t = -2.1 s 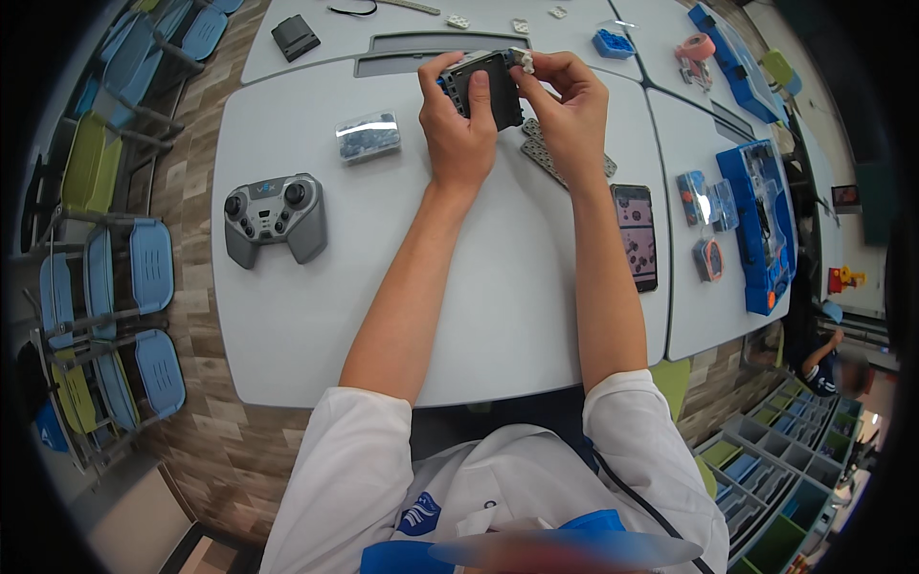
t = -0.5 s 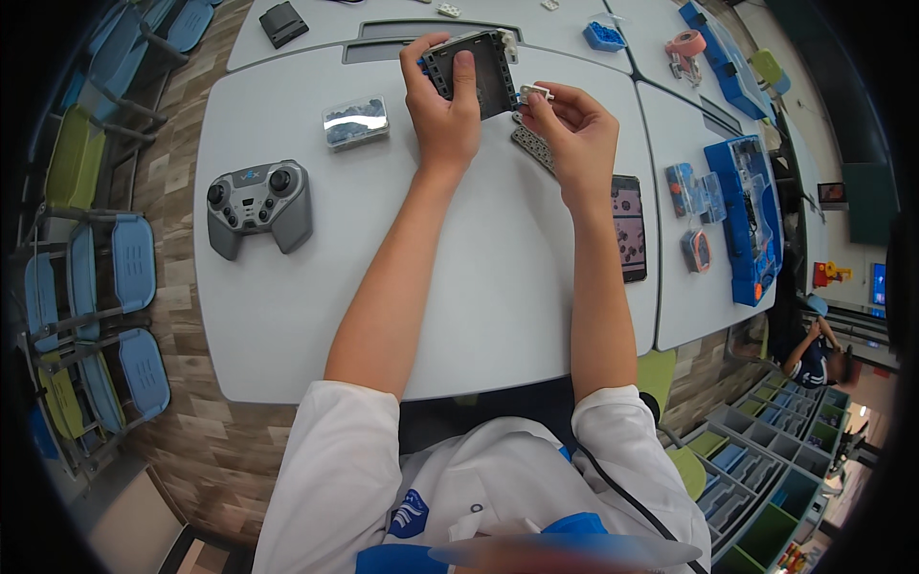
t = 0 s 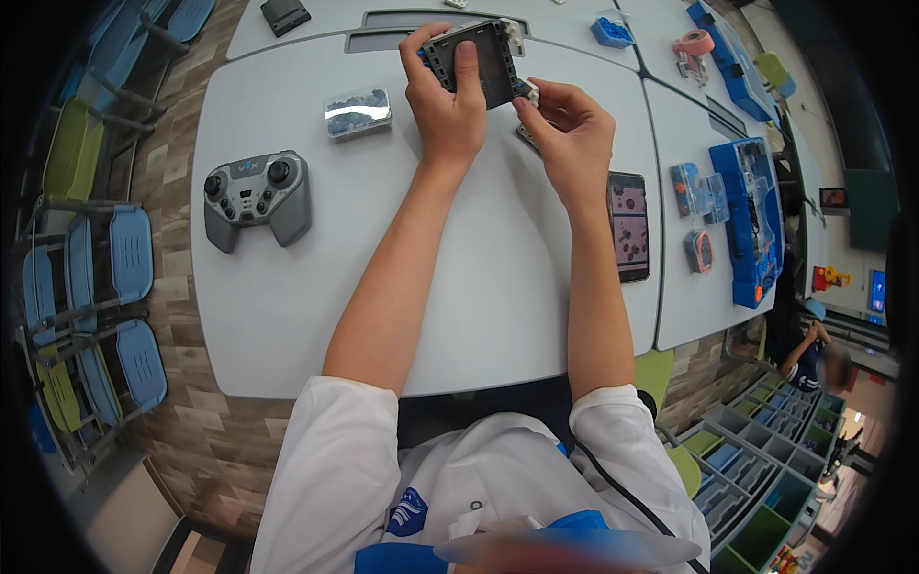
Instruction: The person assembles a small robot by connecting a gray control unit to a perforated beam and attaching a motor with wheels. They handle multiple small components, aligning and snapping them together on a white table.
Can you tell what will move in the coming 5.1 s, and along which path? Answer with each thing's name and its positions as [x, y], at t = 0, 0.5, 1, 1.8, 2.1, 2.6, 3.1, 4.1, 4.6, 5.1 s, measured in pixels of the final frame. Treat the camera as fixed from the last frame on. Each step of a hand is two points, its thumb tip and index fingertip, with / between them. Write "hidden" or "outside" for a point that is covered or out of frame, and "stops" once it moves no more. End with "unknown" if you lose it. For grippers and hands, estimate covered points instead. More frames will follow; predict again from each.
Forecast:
gray robot control unit: [474, 66] [474, 64] [467, 66] [474, 73] [476, 73] [492, 87] [495, 91] [495, 109] [485, 94] [459, 86]
small white corner connector: [514, 33] [515, 34] [504, 33] [494, 46] [496, 44] hidden hidden hidden [517, 58] [486, 44]
small white corner connector: [528, 92] [531, 90] [521, 96] [513, 100] [512, 103] hidden hidden hidden hidden hidden
small white corner connector: hidden hidden hidden hidden [558, 18] [537, 63] [522, 60] [513, 69] [486, 44] [425, 36]
left hand: [476, 41]/[446, 28] [476, 42]/[447, 30] [468, 42]/[438, 32] [438, 30]/[486, 49] [446, 31]/[485, 49] [493, 50]/[489, 38] [511, 56]/[498, 38] [518, 76]/[516, 63] [460, 44]/[503, 55] [405, 46]/[464, 43]
right hand: [518, 101]/[528, 84] [526, 95]/[531, 81] [514, 104]/[519, 85] [555, 10]/[550, 1] [562, 16]/[567, 18] [550, 59]/[540, 49] [536, 50]/[523, 42] [529, 70]/[521, 64] [536, 64]/[531, 49] [474, 153]/[492, 95]

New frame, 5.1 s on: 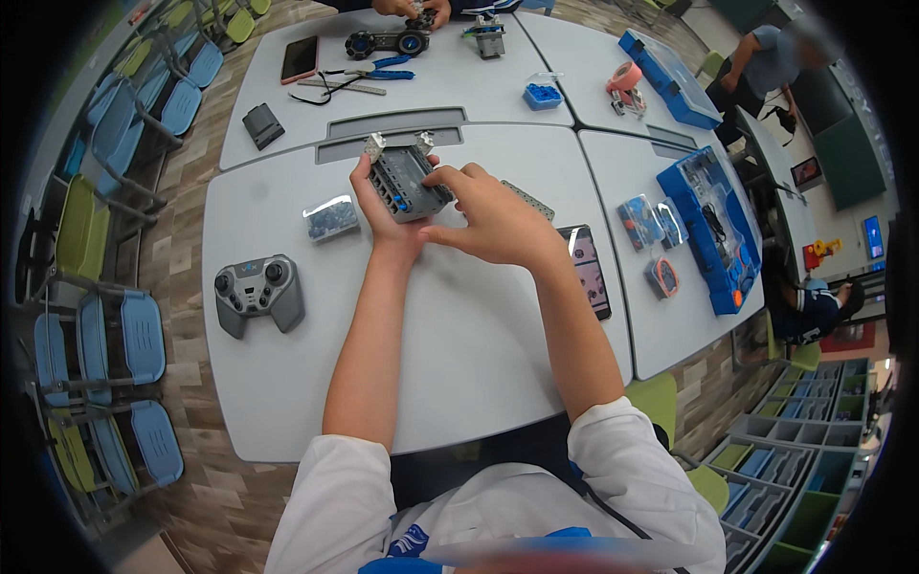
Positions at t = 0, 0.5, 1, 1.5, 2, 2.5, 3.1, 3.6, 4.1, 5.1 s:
right hand: [427, 240]/[436, 186] [433, 225]/[438, 188] [433, 224]/[437, 188] [437, 226]/[438, 189] [439, 227]/[438, 189] [439, 227]/[438, 190] [457, 192]/[454, 157] [453, 85]/[462, 72] [440, 84]/[454, 64] [436, 86]/[450, 66]

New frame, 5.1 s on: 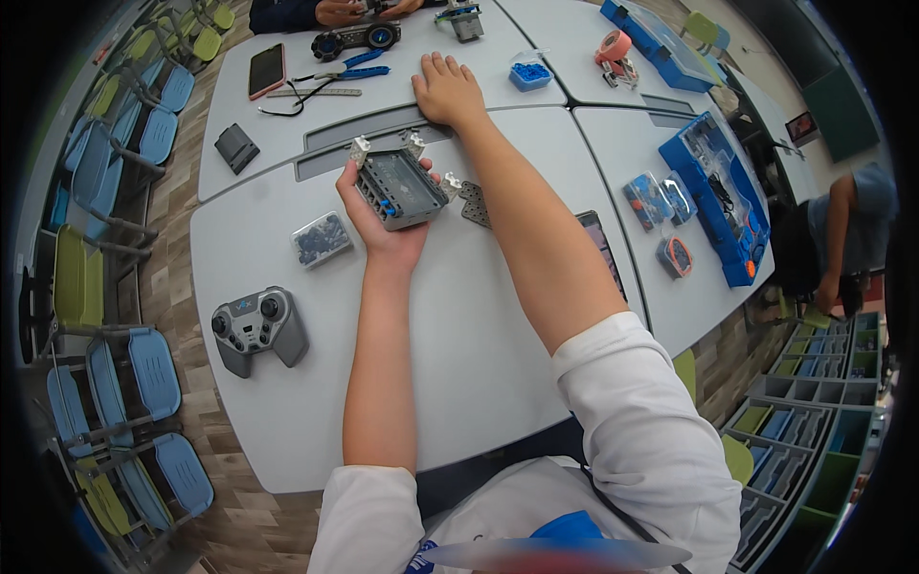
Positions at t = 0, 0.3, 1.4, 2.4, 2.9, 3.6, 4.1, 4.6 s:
motor assembly with black wheels: [370, 1] [370, 1] [370, 1] [370, 1] [370, 1] [425, 31] [477, 113] [471, 117]
small white corner connector: [359, 148] [368, 143] [366, 143] [371, 146] [381, 144] [376, 143] stops
left hand: [346, 163]/[399, 149] [354, 158]/[408, 150] [352, 157]/[409, 150] [356, 159]/[411, 153] [362, 153]/[412, 153] [359, 155]/[408, 150] stops
right hand: [415, 78]/[427, 54] [414, 79]/[426, 55] [425, 102]/[429, 79] [444, 88]/[452, 72] outside [461, 23]/[454, 25] [500, 108]/[500, 102] [484, 119]/[509, 103]

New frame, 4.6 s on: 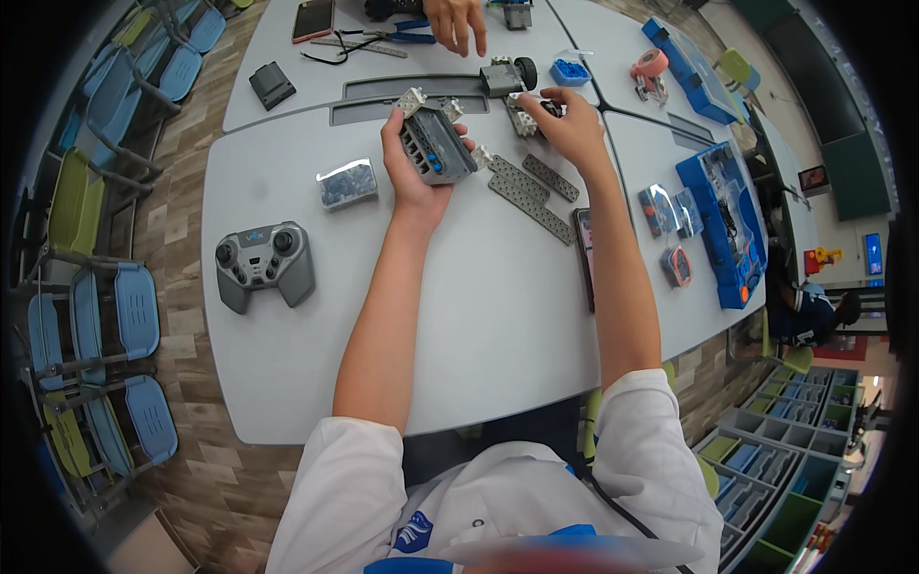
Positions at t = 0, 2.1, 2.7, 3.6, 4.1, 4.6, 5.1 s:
motor assembly with black wheels: [520, 95] [525, 108] [523, 104] [539, 116] [540, 113] [529, 102] [534, 100]
right hand: [521, 104]/[546, 94] [533, 150]/[537, 122] [529, 137]/[548, 105] [520, 134]/[564, 107] [523, 132]/[568, 106] [530, 132]/[569, 108] [534, 128]/[573, 106]

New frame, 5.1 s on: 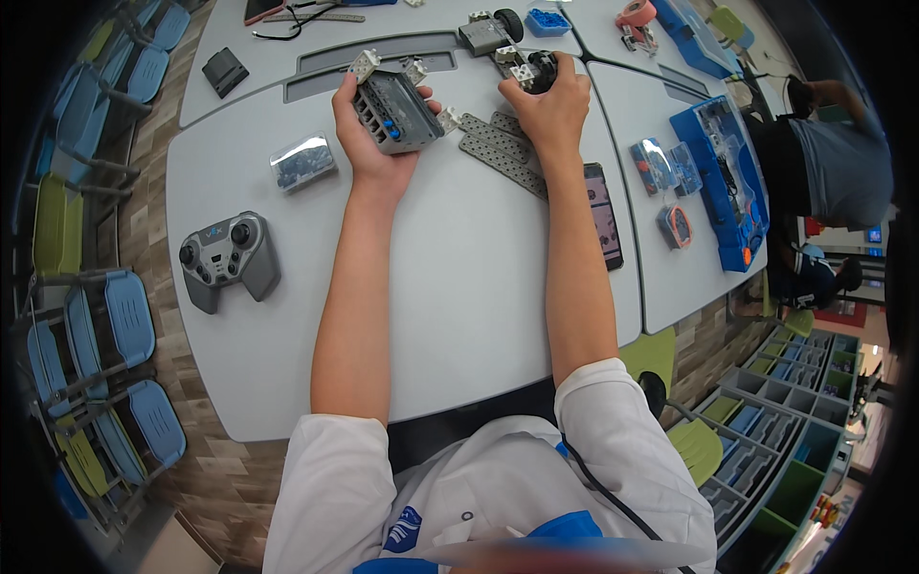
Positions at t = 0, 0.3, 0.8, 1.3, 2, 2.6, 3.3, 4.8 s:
gray robot control unit: [396, 112] [396, 112] [396, 112] [411, 117] [408, 115] [395, 109] [395, 106] [422, 115]
motor assembly with black wheels: [507, 52] [508, 51] [510, 51] [519, 49] [526, 65] stops
small white corner connector: [415, 70] [415, 71] [415, 71] [428, 75] [426, 73] [412, 67] [400, 60] [444, 63]
small white corner connector: [365, 65] [363, 65] [363, 66] [403, 66] [397, 66] [359, 70] [370, 67] [422, 68]
small white corner connector: [415, 3] [415, 3] [415, 3] [415, 3] [415, 3] [415, 3] outside [452, 140]
left hand: [347, 76]/[409, 73] [347, 77]/[407, 74] [345, 76]/[402, 76] [380, 67]/[424, 87] [375, 69]/[426, 85] [342, 77]/[409, 74] [335, 81]/[394, 74] [395, 70]/[410, 58]
right hand: [510, 82]/[553, 56] [507, 82]/[552, 60] [508, 80]/[544, 49] [520, 69]/[560, 60] [533, 112]/[561, 66] [430, 44]/[436, 27] outside [453, 138]/[451, 132]

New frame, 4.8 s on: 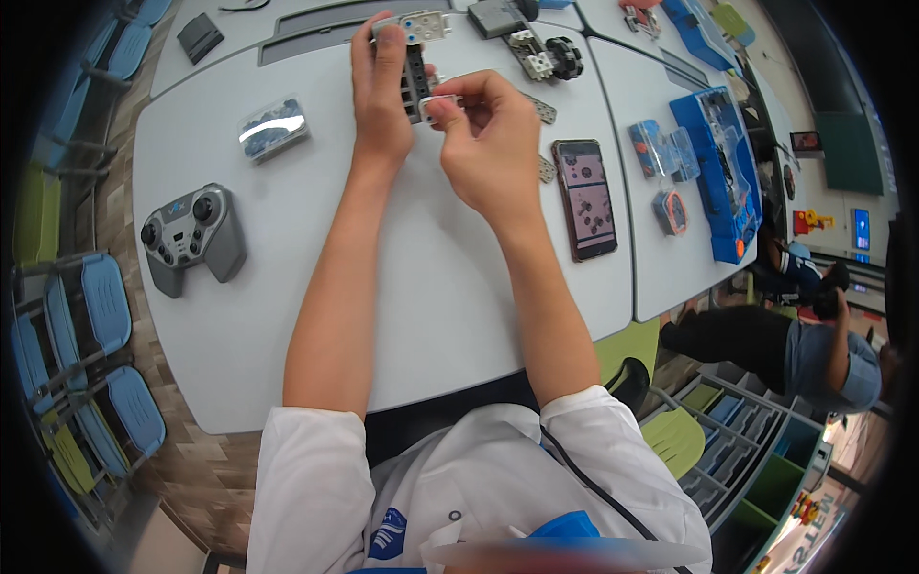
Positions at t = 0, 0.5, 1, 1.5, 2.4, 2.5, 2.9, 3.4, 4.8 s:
gray robot control unit: [408, 77] [401, 76] [388, 51] [381, 43] [364, 43] [366, 42] [369, 41] [368, 40] [384, 38]
small white corner connector: [437, 23] [413, 14] [408, 2] [390, 6] [366, 7] [367, 6] [371, 6] [380, 1] hidden
small white corner connector: hidden [440, 73] [452, 52] [445, 47] [426, 36] [427, 38] [432, 39] [428, 42] hidden
small white corner connector: [411, 27] [390, 25] [361, 12] [352, 20] [332, 23] [336, 23] [340, 21] [342, 13] hidden
small white corner connector: [439, 106] [434, 98] [416, 71] [429, 62] [414, 56] [418, 56] [422, 56] [411, 61] hidden
left hand: [381, 26]/[399, 18] [353, 33]/[389, 18] [409, 32]/[416, 40] [408, 27]/[424, 37] [395, 27]/[408, 28] [394, 27]/[408, 30] [403, 29]/[412, 33] [394, 33]/[397, 28] [441, 50]/[357, 12]
right hand: [441, 103]/[440, 97] [416, 112]/[425, 105] [420, 114]/[435, 92] [557, 87]/[564, 69] [512, 101]/[509, 88] [510, 100]/[508, 87] [509, 103]/[504, 90] [553, 67]/[557, 54] [510, 53]/[533, 42]

